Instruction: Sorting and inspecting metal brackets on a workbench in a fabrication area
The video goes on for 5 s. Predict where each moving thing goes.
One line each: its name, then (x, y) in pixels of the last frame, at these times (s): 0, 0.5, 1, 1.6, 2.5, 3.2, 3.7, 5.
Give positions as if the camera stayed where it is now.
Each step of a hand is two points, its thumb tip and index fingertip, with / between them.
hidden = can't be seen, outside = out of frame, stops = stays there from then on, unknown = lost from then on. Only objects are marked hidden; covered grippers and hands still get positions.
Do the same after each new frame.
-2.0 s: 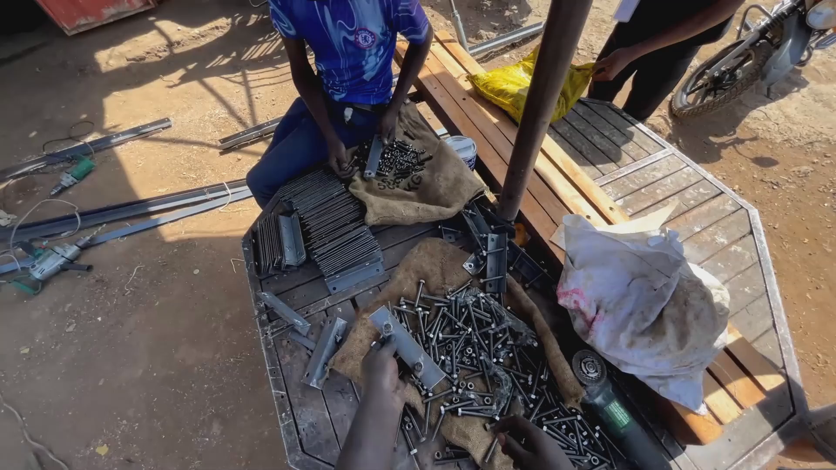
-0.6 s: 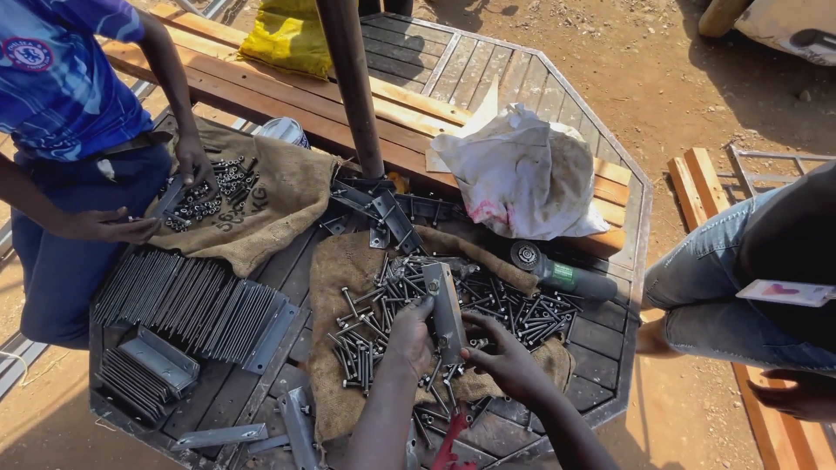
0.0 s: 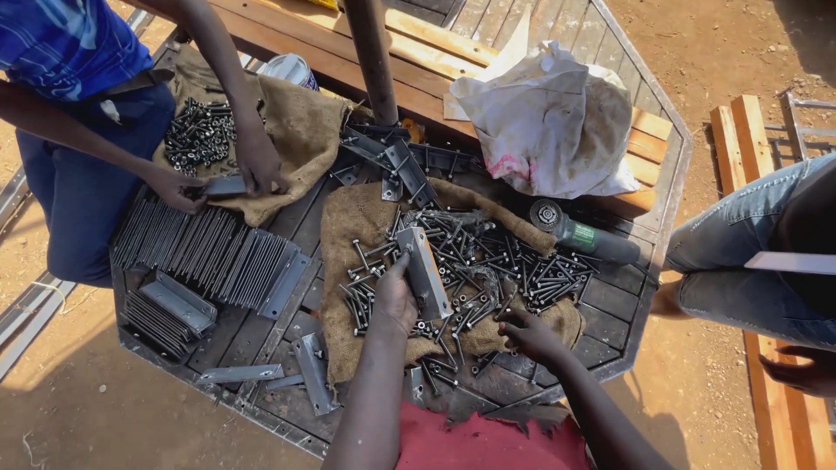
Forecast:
grey steel angle bracket: (423, 273) (423, 272) (427, 272) (425, 275) (424, 283) (220, 335) (220, 328) (220, 328)
left hand: (408, 256)/(420, 259) (409, 257)/(421, 262) (414, 252)/(427, 258) (412, 259)/(422, 261) (405, 267)/(420, 271) (211, 358)/(236, 339) (345, 277)/(350, 278) (308, 306)/(287, 296)
right hand: (501, 324)/(499, 320) (491, 323)/(490, 317) (496, 321)/(496, 315) (500, 326)/(498, 320) (491, 319)/(488, 313) (463, 264)/(466, 264) (418, 189)/(427, 176) (431, 315)/(437, 309)

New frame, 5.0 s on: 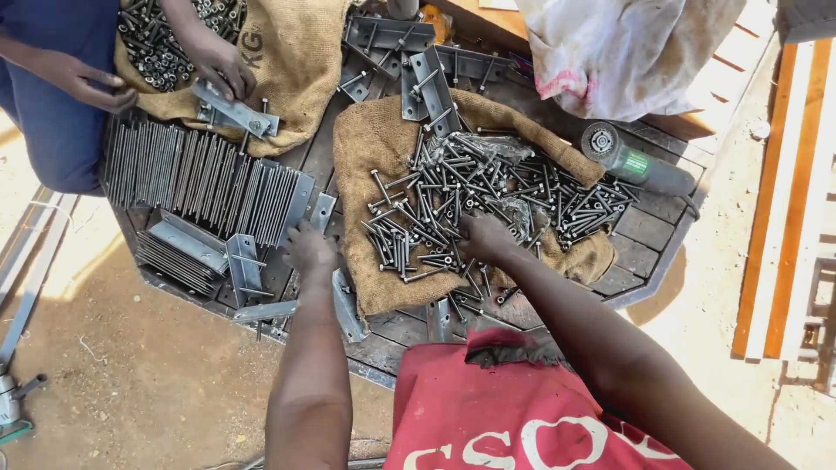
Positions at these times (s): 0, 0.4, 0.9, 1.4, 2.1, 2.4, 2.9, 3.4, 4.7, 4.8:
grey steel angle bracket: (320, 217) (311, 211) (427, 260) (518, 302) (531, 283) (527, 280) (510, 262) (514, 271) (515, 272) (508, 275)
long steel bolt: hidden hidden (472, 225) (523, 266) (525, 244) (511, 239) hidden hidden hidden hidden
long steel bolt: hidden hidden hidden hidden hidden hidden (541, 247) (528, 262) (516, 269) (510, 269)
left hand: (330, 240)/(306, 230) (322, 227)/(306, 221) (448, 244)/(423, 232) (522, 271)/(501, 260) (522, 250)/(503, 241) (520, 253)/(502, 241) (491, 220)/(481, 229) (491, 222)/(482, 233) (498, 223)/(495, 223) (491, 221)/(494, 221)
right hand: (461, 251)/(466, 244) (493, 264)/(499, 259) (482, 234)/(475, 228) (523, 269)/(528, 261) (532, 250)/(528, 226) (521, 240)/(519, 225) (532, 261)/(544, 262) (527, 269)/(525, 253) (499, 283)/(505, 240) (494, 293)/(497, 245)

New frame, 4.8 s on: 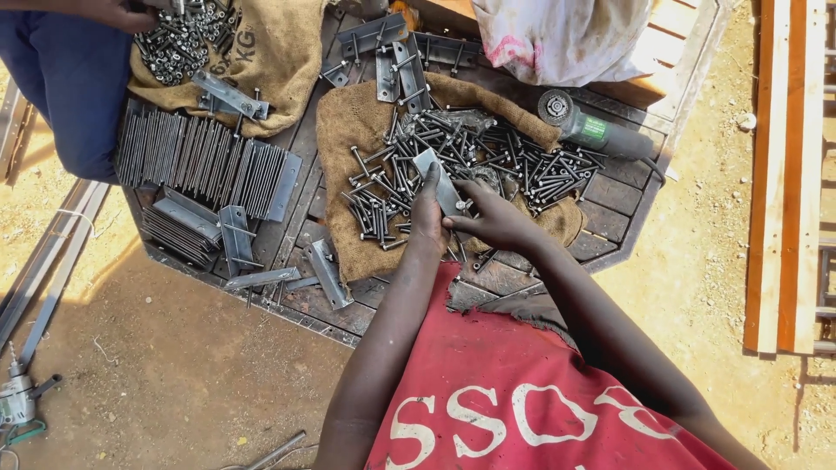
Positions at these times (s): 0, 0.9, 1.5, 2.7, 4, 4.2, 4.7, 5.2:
grey steel angle bracket: (440, 187) (422, 220) (324, 295) stops
small stack of steel brackets: hidden hidden hidden (271, 169) (433, 252) (437, 284) (380, 302) (375, 310)
grey steel angle bracket: (417, 293) (417, 293) (417, 293) (417, 293) (417, 293) (417, 293) (417, 293) (439, 289)
long steel bolt: (460, 205) (439, 241) hidden hidden hidden hidden hidden hidden
left hand: (439, 161)/(451, 172) (419, 190)/(415, 204) (316, 268)/(312, 278) (289, 194)/(254, 174) (424, 260)/(415, 242) (431, 296)/(423, 277) (385, 324)/(362, 299) (435, 288)/(417, 271)
right hand: (444, 225)/(450, 186) (441, 234)/(440, 219) (455, 238)/(455, 231) (420, 231)/(421, 226) (417, 224)/(437, 225) (448, 260)/(461, 265) (476, 264)/(480, 258) (517, 285)/(520, 279)

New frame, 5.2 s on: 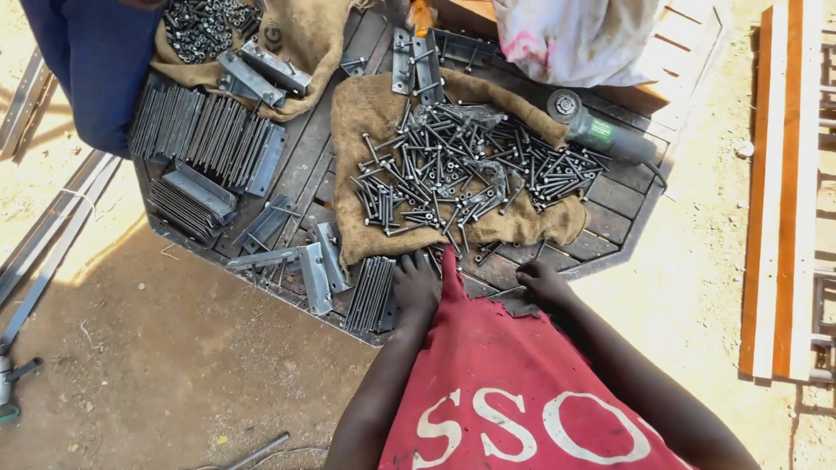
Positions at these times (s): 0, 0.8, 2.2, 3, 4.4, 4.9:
grey steel angle bracket: (439, 269) (482, 257) (448, 187) (430, 169) (451, 211) (464, 211)
left hand: (433, 271)/(416, 254) (486, 230)/(468, 228) (455, 168)/(435, 177) (422, 149)/(413, 164) (433, 191)/(434, 201) (445, 191)/(452, 196)
right hand: (515, 274)/(518, 270) (483, 267)/(478, 250) (490, 206)/(481, 195) (512, 195)/(519, 204) (485, 224)/(490, 210) (508, 164)/(509, 169)

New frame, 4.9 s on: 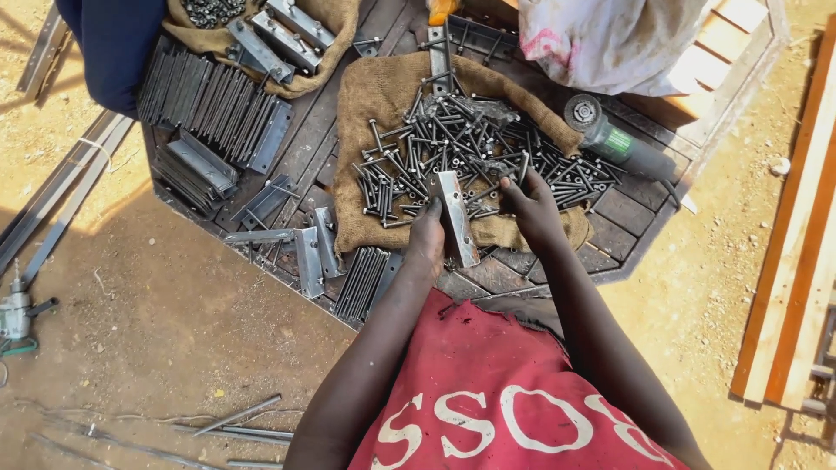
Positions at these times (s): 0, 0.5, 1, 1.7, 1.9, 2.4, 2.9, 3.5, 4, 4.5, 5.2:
grey steel angle bracket: (456, 219) (467, 227) (457, 217) (440, 227) (414, 223) (301, 229) (306, 235) stops
long steel bolt: (524, 167) (478, 190) (454, 191) hidden hidden hidden hidden hidden hidden hidden hidden
left hand: (439, 197)/(447, 201) (453, 204)/(467, 210) (436, 187)/(448, 194) (437, 196)/(431, 205) (422, 197)/(406, 202) (311, 219)/(292, 221) (347, 185)/(337, 188) (276, 139)/(249, 122) (267, 149)/(246, 125) (275, 152)/(253, 138) (281, 154)/(251, 147)
right hand: (503, 180)/(504, 185) (477, 208)/(479, 194) (483, 244)/(488, 233) (449, 255)/(442, 230) (455, 252)/(452, 230) (453, 259)/(452, 247) (460, 247)/(459, 238) (438, 215)/(440, 212) (432, 218)/(435, 217) (438, 218)/(439, 218) (447, 216)/(447, 205)

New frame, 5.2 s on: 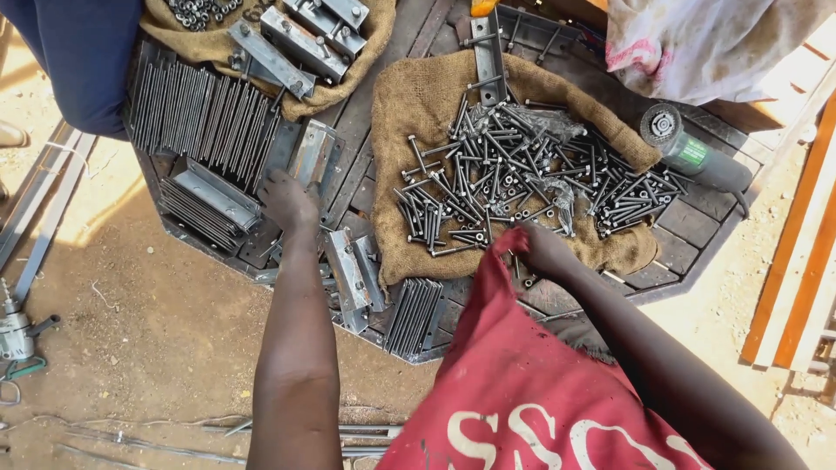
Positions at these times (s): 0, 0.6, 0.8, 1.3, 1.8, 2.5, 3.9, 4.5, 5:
rust-stained steel angle bracket: (310, 157) (398, 198) (423, 218) (462, 233) (509, 255) (519, 266) (511, 236) (511, 241) (518, 256)
blue-grey steel angle bracket: (328, 163) (307, 163) stops
long steel bolt: hidden hidden hidden (518, 236) (557, 228) (540, 236) (502, 216) hidden hidden
long steel bolt: hidden hidden hidden hidden hidden hidden (567, 236) (551, 303) hidden
left hand: (313, 184)/(279, 179) (420, 232)/(397, 220) (438, 244)/(414, 232) (470, 240)/(452, 237) (519, 257)/(498, 238) (529, 263)/(513, 249) (521, 224)/(504, 227) (521, 235)/(501, 233) (528, 248)/(509, 243)
right hand: (514, 253)/(509, 236) (467, 224)/(476, 209) (485, 229)/(487, 227) (521, 241)/(513, 227) (539, 241)/(543, 225) (536, 247)/(539, 232) (570, 241)/(566, 228) (543, 316)/(542, 292) (526, 297)/(531, 276)

